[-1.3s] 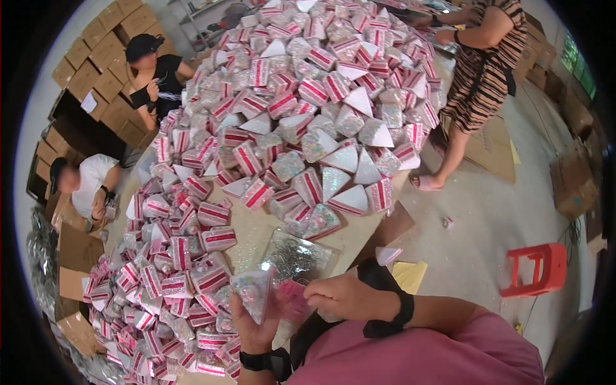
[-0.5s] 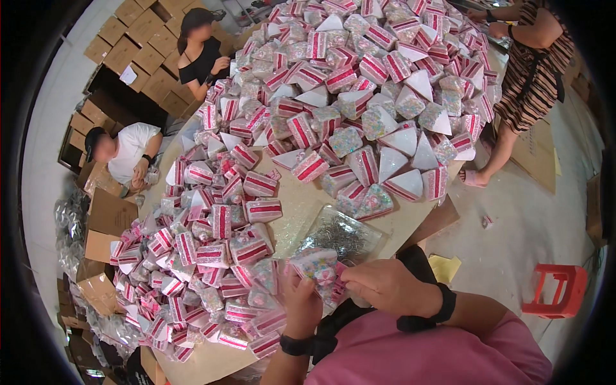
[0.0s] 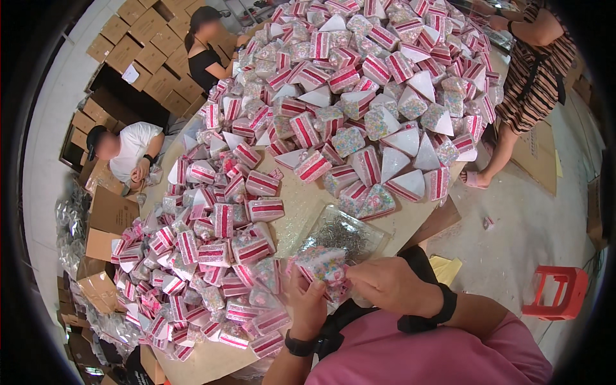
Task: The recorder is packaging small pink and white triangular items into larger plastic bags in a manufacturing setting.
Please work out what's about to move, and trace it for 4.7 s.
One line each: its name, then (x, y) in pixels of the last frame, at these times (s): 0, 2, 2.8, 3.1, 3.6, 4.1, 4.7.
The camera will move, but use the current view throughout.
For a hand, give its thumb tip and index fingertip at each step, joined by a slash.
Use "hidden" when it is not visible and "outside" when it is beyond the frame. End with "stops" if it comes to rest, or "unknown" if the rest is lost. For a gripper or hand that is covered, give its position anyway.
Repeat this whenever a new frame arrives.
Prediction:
wrapped pink and white cake-slice toy: (321, 265) (323, 269) (233, 295) (207, 300) stops
pink paper hang tag: (339, 281) (291, 269) (229, 276) (213, 277) stops
left hand: (324, 279)/(318, 251) (338, 278)/(314, 254) (258, 292)/(244, 271) (318, 296)/(316, 282) (310, 298)/(310, 291) (315, 295)/(311, 289) (344, 300)/(343, 285)
right hand: (355, 283)/(350, 277) (351, 276)/(347, 261) (429, 275)/(425, 277) (425, 273)/(422, 275) (405, 255)/(403, 257) (402, 259)/(400, 259) (349, 242)/(343, 238)

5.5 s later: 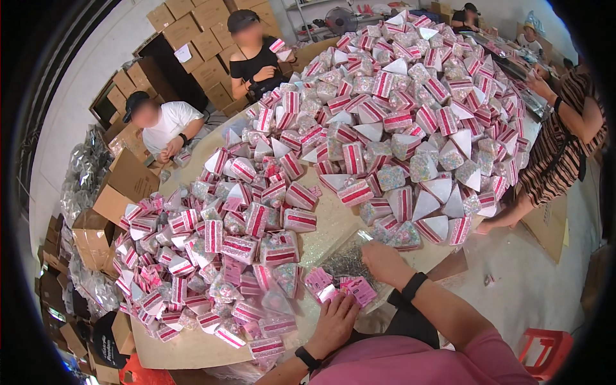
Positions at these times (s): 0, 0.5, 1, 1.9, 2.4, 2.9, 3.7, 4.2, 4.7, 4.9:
pink paper hang tag: hidden hidden hidden hidden hidden (342, 281) (362, 297) (365, 297) (349, 304) (354, 301)
left hand: (352, 319)/(356, 304) (355, 320)/(356, 302) (353, 291)/(350, 285) (356, 295)/(362, 302) (361, 285)/(358, 276) (328, 274)/(327, 277) (347, 291)/(350, 292) (363, 292)/(360, 287) (359, 303)/(358, 290) (360, 314)/(368, 285)
right hand: (365, 259)/(367, 256) (368, 244)/(370, 254) (361, 280)/(362, 290) (363, 295)/(364, 294) (396, 268)/(396, 270) (388, 273)/(386, 275) (377, 270)/(374, 272) (371, 280)/(368, 282) (364, 292)/(360, 298) (364, 299)/(361, 307)

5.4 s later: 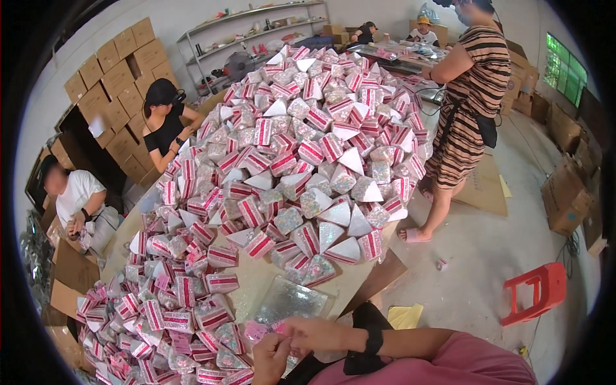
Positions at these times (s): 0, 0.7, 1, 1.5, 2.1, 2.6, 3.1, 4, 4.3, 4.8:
wrapped pink and white cake-slice toy: (259, 244) (259, 244) (259, 244) (262, 244) (243, 262) (250, 312) (257, 316) (262, 319) (265, 318) (268, 316)
pink paper hang tag: (282, 330) (289, 336) hidden hidden hidden (273, 333) (273, 338) hidden hidden hidden
left hand: (288, 339)/(289, 341) (278, 331)/(282, 336) (244, 276)/(231, 264) (254, 239)/(256, 251) (226, 266)/(235, 261) (253, 328)/(223, 308) (259, 333)/(239, 313) (258, 327)/(245, 309) (261, 325)/(248, 309) (269, 325)/(250, 310)
right hand: (290, 343)/(288, 338) (305, 337)/(299, 329) (321, 322)/(319, 320) (337, 317)/(336, 317) (334, 308)/(333, 310) (285, 328)/(277, 321) (276, 329)/(270, 323) (274, 326)/(269, 322) (283, 303)/(278, 302) (286, 297)/(280, 297)

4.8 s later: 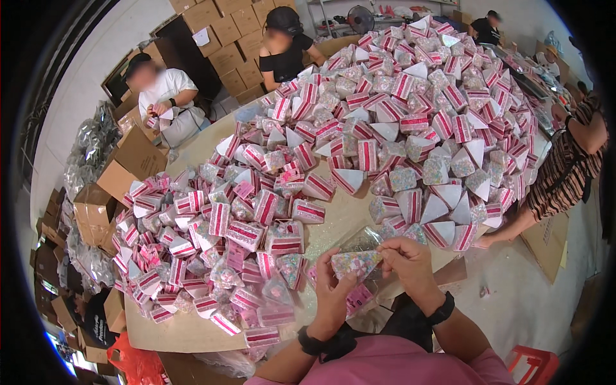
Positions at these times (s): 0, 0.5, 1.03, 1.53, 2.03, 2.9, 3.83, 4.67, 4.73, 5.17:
pink paper hang tag: hidden hidden (407, 267) (410, 268) (409, 268) (412, 268) (416, 268) (368, 287) (368, 287) hidden
left hand: (352, 273)/(338, 250) (347, 271)/(337, 248) (334, 266)/(337, 250) (339, 269)/(333, 251) (341, 270)/(331, 250) (341, 268)/(334, 250) (350, 268)/(336, 249) (355, 273)/(335, 251) (357, 273)/(336, 252) (362, 274)/(345, 251)
right hand: (385, 251)/(379, 249) (381, 263)/(375, 259) (369, 283)/(367, 275) (370, 283)/(370, 278) (370, 282)/(369, 279) (372, 281)/(373, 278) (375, 277)/(377, 277) (376, 275)/(379, 279) (376, 275)/(379, 278) (370, 278)/(370, 261)

